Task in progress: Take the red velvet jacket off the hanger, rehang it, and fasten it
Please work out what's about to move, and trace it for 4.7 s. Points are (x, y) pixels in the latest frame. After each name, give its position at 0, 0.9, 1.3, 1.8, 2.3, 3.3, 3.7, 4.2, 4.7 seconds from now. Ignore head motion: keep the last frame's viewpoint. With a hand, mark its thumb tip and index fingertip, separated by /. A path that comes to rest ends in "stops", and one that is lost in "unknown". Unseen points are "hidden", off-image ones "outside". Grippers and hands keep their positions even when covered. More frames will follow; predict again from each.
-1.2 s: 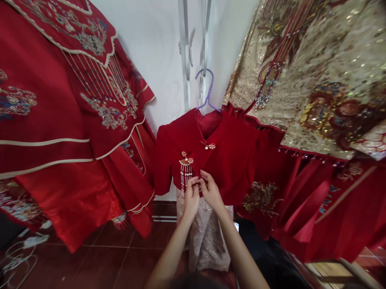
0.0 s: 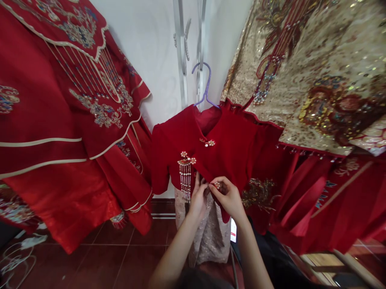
left hand: (207, 184)/(201, 169) (198, 185)/(196, 180) (197, 184)/(198, 180) (182, 184)/(180, 178) (194, 186)/(196, 178) (183, 164)/(183, 162) (183, 159)/(183, 159) (200, 152)/(194, 144) (206, 145)/(206, 143)
right hand: (210, 185)/(212, 183) (202, 182)/(197, 178) (203, 181)/(198, 177) (214, 179)/(211, 175) (202, 183)/(203, 175) (206, 192)/(204, 180) (205, 193)/(204, 180) (209, 200)/(207, 191) (218, 199)/(214, 190)

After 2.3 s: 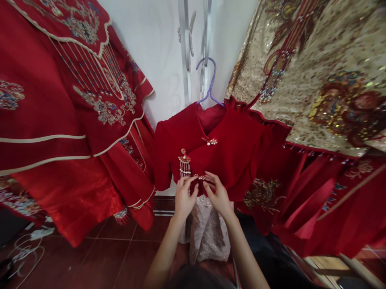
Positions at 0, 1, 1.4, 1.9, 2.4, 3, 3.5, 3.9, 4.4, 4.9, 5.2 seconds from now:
red velvet jacket: (207, 154) (208, 155) (208, 155) (209, 155) (210, 156) (209, 158) (209, 128) (200, 126) (153, 157) (152, 167) (158, 179)
pale pink brocade dress: (207, 226) (207, 226) (207, 226) (207, 226) (207, 226) (207, 226) (207, 226) (207, 226) (207, 200) stops
left hand: (197, 185)/(198, 177) (185, 162)/(186, 160) (186, 158)/(186, 158) (203, 151)/(198, 143) (210, 144)/(210, 142) (204, 137)/(207, 133) (168, 127)/(167, 120) (164, 114)/(165, 120) (158, 119)/(159, 117) (154, 140)/(151, 142) (163, 145)/(162, 144)
right hand: (205, 183)/(206, 174) (209, 192)/(207, 180) (208, 193)/(207, 179) (212, 200)/(210, 191) (221, 200)/(217, 190) (219, 139)/(216, 131) (232, 129)/(244, 126) unknown

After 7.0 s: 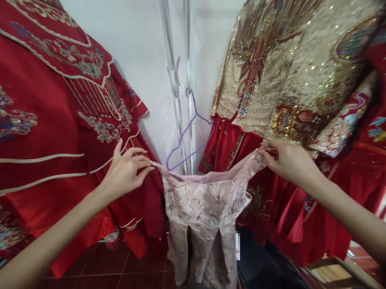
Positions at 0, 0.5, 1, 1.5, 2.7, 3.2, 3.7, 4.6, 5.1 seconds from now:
red velvet jacket: (154, 213) (175, 235) (177, 197) (169, 201) (167, 206) (148, 191) (151, 191) (149, 178) (148, 179)
pale pink brocade dress: (202, 226) (225, 243) (217, 228) (213, 225) (212, 225) (201, 215) (200, 214) (202, 212) (202, 208)
left hand: (153, 166)/(154, 167) (196, 179)/(199, 183) (183, 165)/(184, 166) (175, 169)/(178, 169) (174, 165)/(174, 165) (147, 158)/(146, 159) (151, 155)/(147, 155) (159, 140)/(159, 142) (141, 141)/(138, 144)

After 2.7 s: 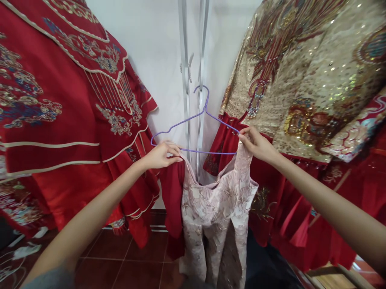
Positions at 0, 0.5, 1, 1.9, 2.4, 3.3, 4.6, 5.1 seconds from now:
red velvet jacket: (173, 199) (155, 184) (157, 184) (157, 172) (155, 173) (184, 140) (200, 142) (205, 142)
pale pink brocade dress: (216, 221) (205, 211) (204, 210) (207, 207) (206, 204) (203, 203) stops
left hand: (181, 161)/(180, 161) (155, 153)/(154, 154) (159, 150)/(155, 150) (168, 136)/(167, 138) (150, 136)/(146, 139) (189, 121)/(189, 124) stops
right hand: (239, 135)/(240, 135) (238, 131)/(239, 134) (240, 130)/(241, 134) (242, 129)/(244, 132) (237, 130)/(239, 135) (211, 142)/(204, 142) (214, 134)/(218, 132) unknown

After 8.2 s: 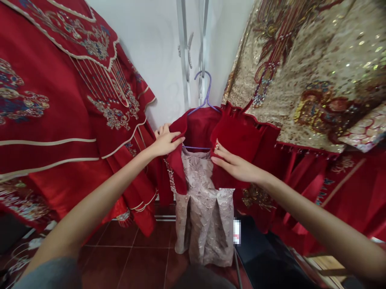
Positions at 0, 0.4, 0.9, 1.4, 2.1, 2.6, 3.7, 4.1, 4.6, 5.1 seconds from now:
red velvet jacket: (208, 138) (209, 136) (207, 154) (206, 153) (208, 154) (206, 156) stops
left hand: (183, 138)/(180, 139) (180, 139)/(175, 141) (204, 151)/(203, 143) (204, 145)/(200, 143) (206, 147)/(207, 145) (210, 148)/(207, 146) (208, 146)/(208, 149) (199, 149)/(204, 152) (193, 156)/(209, 155) (189, 170)/(189, 168)
right hand: (212, 161)/(207, 161) (216, 170)/(219, 170) (211, 165)/(206, 157) (215, 159)/(217, 160) (220, 149)/(215, 144) (213, 143)/(213, 140) (212, 145)/(215, 134) (213, 173)/(220, 162) (200, 180)/(199, 176) (193, 171)/(196, 169)

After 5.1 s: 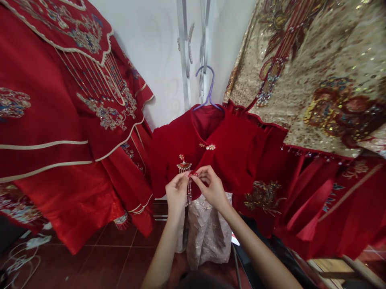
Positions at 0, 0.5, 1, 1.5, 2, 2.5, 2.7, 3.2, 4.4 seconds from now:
left hand: (189, 174)/(189, 172) (186, 167)/(183, 161) (187, 165)/(185, 161) (184, 167)/(184, 162) (208, 182)/(203, 175) (240, 210)/(241, 205) (244, 226)/(243, 220) (203, 189)/(199, 184) (195, 187)/(191, 183)
right hand: (193, 176)/(197, 174) (192, 164)/(192, 163) (191, 163)/(192, 162) (194, 162)/(192, 161) (228, 183)/(225, 181) (257, 184)/(255, 181) (257, 183)/(255, 179) (225, 190)/(222, 187) (199, 184)/(199, 183)

